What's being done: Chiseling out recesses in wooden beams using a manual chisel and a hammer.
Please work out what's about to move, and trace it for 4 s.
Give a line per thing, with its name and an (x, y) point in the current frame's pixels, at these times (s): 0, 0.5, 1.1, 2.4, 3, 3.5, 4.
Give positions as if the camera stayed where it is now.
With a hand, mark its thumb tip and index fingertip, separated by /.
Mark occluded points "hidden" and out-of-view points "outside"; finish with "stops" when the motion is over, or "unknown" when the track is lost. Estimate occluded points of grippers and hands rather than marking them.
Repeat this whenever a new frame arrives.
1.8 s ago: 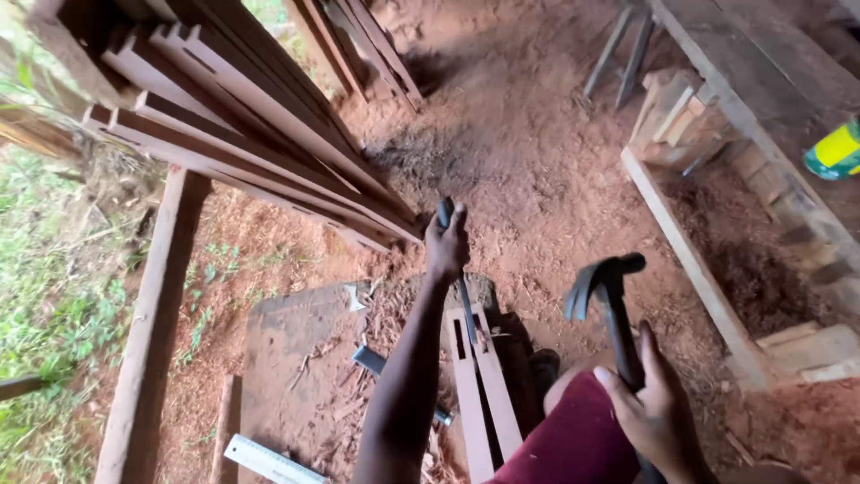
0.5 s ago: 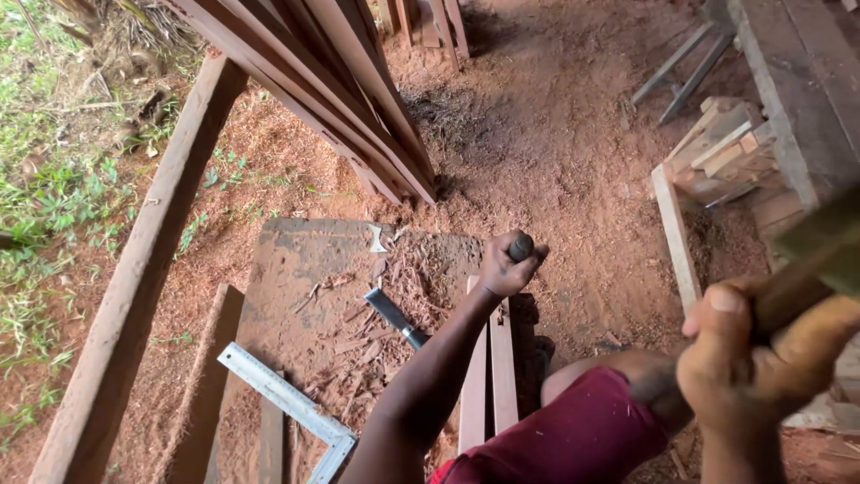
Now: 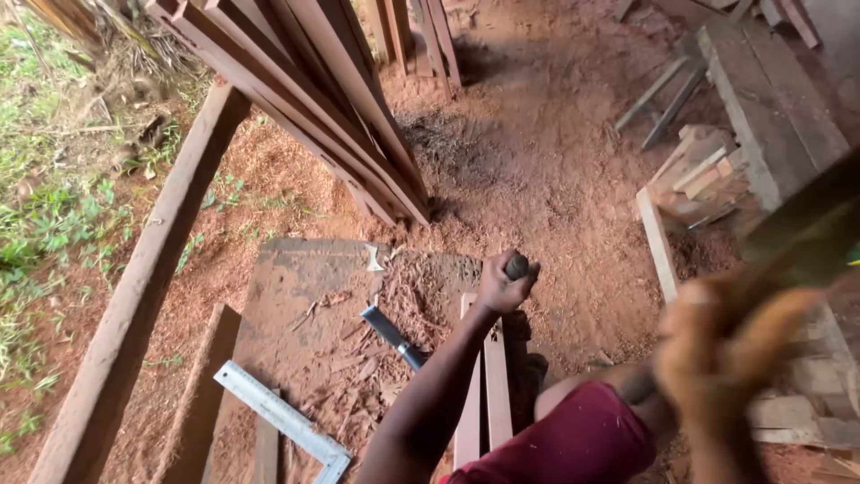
claw hammer: (739, 293) (634, 333) (677, 359) (776, 404) (642, 283) (592, 312) (640, 341)
long narrow chisel: (511, 278) (511, 357) (507, 238) (536, 271) (529, 266) (506, 247) (490, 235)
left hand: (537, 265)/(518, 275) (525, 360)/(518, 356) (509, 206)/(513, 218) (553, 278)/(538, 278) (548, 267)/(537, 264) unknown
right hand: (647, 300)/(646, 296) (617, 356)/(642, 311) (655, 369)/(681, 340) (630, 354)/(656, 308) (608, 319)/(608, 292) (615, 341)/(644, 311) (630, 363)/(658, 340)

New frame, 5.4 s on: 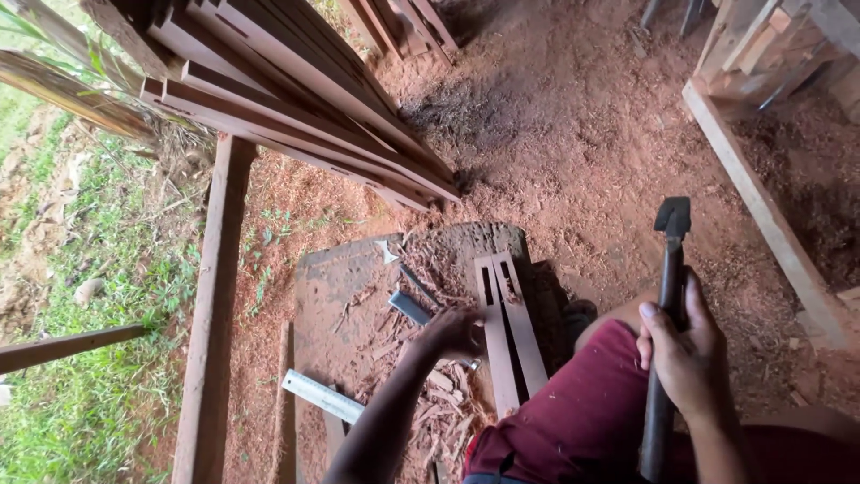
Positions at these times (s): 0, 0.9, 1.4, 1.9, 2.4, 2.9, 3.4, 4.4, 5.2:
claw hammer: (669, 316) (677, 319) (679, 309) (678, 314) (683, 321) (680, 323) (682, 325) (597, 284) (627, 330)
wide chisel with metal-capped handle: (425, 321) (425, 321) (425, 321) (408, 305) (488, 241) (514, 254) (512, 254) (500, 256) (510, 242)
left hand: (483, 349)/(490, 323) (468, 306)/(472, 284) (445, 360)/(460, 336) (429, 307)/(426, 295) (514, 221)/(494, 205) (542, 247)/(539, 242) (537, 249)/(537, 247) (515, 247)/(522, 246) (540, 229)/(523, 240)
right hand: (646, 308)/(669, 265) (656, 307)/(663, 280) (656, 301)/(666, 283) (657, 300)/(664, 270) (660, 303)/(665, 283) (662, 305)/(662, 279) (659, 308)/(661, 285) (576, 321)/(598, 272) (608, 340)/(639, 296)

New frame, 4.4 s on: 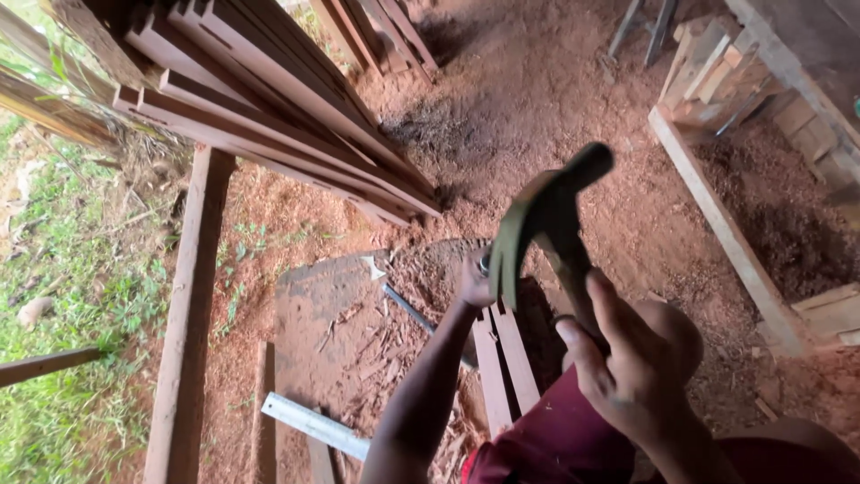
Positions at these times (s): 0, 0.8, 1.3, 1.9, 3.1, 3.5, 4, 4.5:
claw hammer: (580, 289) (607, 334) (593, 330) (585, 285) (604, 352) (594, 354) (591, 348) (549, 351)
wide chisel with metal-capped handle: (485, 268) (495, 254) (495, 256) (503, 267) (474, 246) (499, 272) (499, 273) (502, 317)
left hand: (499, 259)/(506, 257) (523, 241)/(507, 251) (523, 244)/(507, 253) (519, 269)/(514, 266) (497, 222)/(489, 237) (526, 263)/(516, 263) (525, 262)/(509, 270) (528, 318)/(524, 297)
right hand: (562, 325)/(582, 277) (589, 344)/(616, 302) (580, 342)/(606, 298) (573, 322)/(597, 274) (587, 363)/(612, 321) (578, 372)/(602, 328) (576, 366)/(599, 319) (547, 370)/(552, 319)

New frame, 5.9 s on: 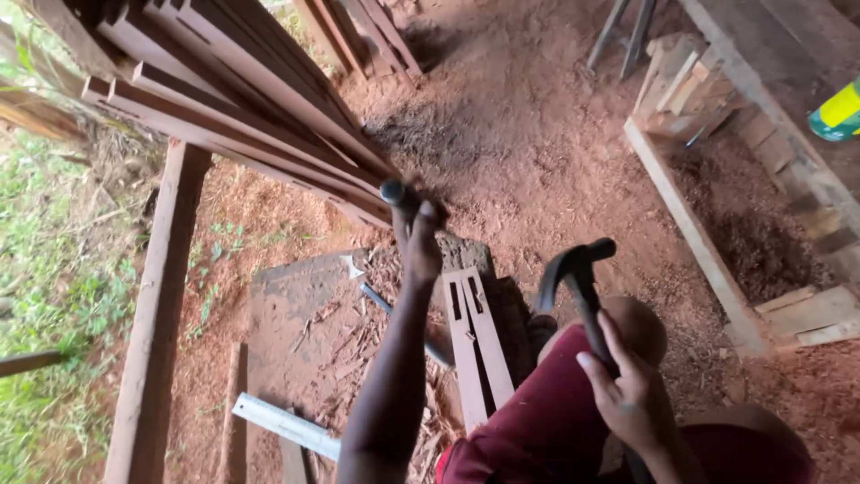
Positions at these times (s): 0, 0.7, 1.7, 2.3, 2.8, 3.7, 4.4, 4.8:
claw hammer: (597, 339) (627, 345) (504, 313) (584, 346) (525, 315) (580, 342) (558, 334) (608, 336)
wide chisel with metal-capped handle: (407, 215) (442, 276) (458, 282) (442, 262) (453, 266) (459, 285) (455, 275) (398, 311)
left hand: (435, 207)/(424, 191) (478, 265)/(471, 268) (502, 266)/(491, 263) (483, 253)/(475, 260) (495, 273)/(488, 259) (502, 289)/(489, 293) (483, 271)/(479, 277) (429, 312)/(430, 294)
right hand: (583, 359)/(601, 316) (604, 362)/(626, 319) (519, 341)/(522, 299) (562, 358)/(587, 319) (525, 335)/(539, 297) (563, 361)/(584, 318) (550, 360)/(560, 314) (591, 346)/(610, 303)

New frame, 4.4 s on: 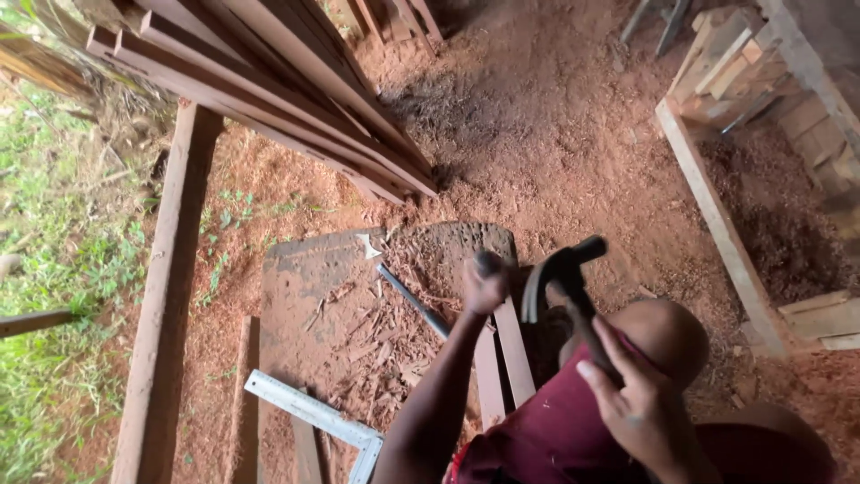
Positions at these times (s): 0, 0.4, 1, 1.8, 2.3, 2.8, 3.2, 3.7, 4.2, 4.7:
claw hammer: (593, 339) (644, 341) (658, 343) (653, 339) (655, 333) (657, 340) (655, 339) (579, 320) (548, 316) (689, 341)
long narrow chisel: (419, 305) (419, 305) (419, 305) (415, 233) (477, 225) (481, 232) (511, 259) (506, 266) (508, 236) (509, 207)
wide chisel with metal-capped handle: (486, 272) (422, 306) (406, 372) stops
left hand: (507, 261)/(501, 267) (449, 302)/(450, 283) (432, 348)/(452, 327) (383, 190)/(374, 182) (477, 202)/(471, 195) (489, 205)/(485, 213) (527, 235)/(515, 246) (525, 245)/(519, 238) (534, 266)/(531, 265) (526, 173)/(515, 181)
right hand: (582, 365)/(596, 317) (625, 351)/(647, 306) (641, 363)/(656, 312) (634, 347)/(651, 305) (635, 347)/(657, 300) (635, 356)/(656, 312) (634, 359)/(664, 313) (575, 333)/(587, 276) (550, 347)/(555, 286) (666, 345)/(700, 298)

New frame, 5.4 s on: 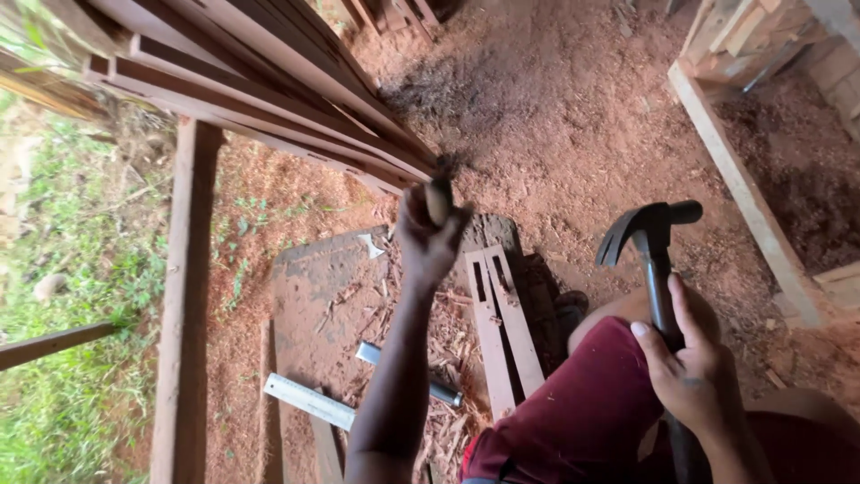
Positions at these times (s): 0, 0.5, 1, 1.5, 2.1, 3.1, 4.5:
claw hammer: (664, 316) (668, 323) (658, 318) (686, 334) (585, 323) (718, 357) (679, 311)
long narrow chisel: (442, 218) (473, 237) (476, 259) (507, 271) (485, 248) (420, 200) (499, 229)
left hand: (459, 203)/(442, 192) (493, 211)/(483, 209) (500, 243)/(489, 255) (538, 278)/(517, 279) (505, 221)/(500, 230) (444, 180)/(438, 192) (521, 209)/(508, 218)
right hand: (639, 327)/(676, 275) (641, 332)/(679, 281) (630, 326)/(665, 275) (661, 349)/(698, 297) (577, 347)/(587, 293) (693, 363)/(733, 319) (652, 321)/(691, 265)

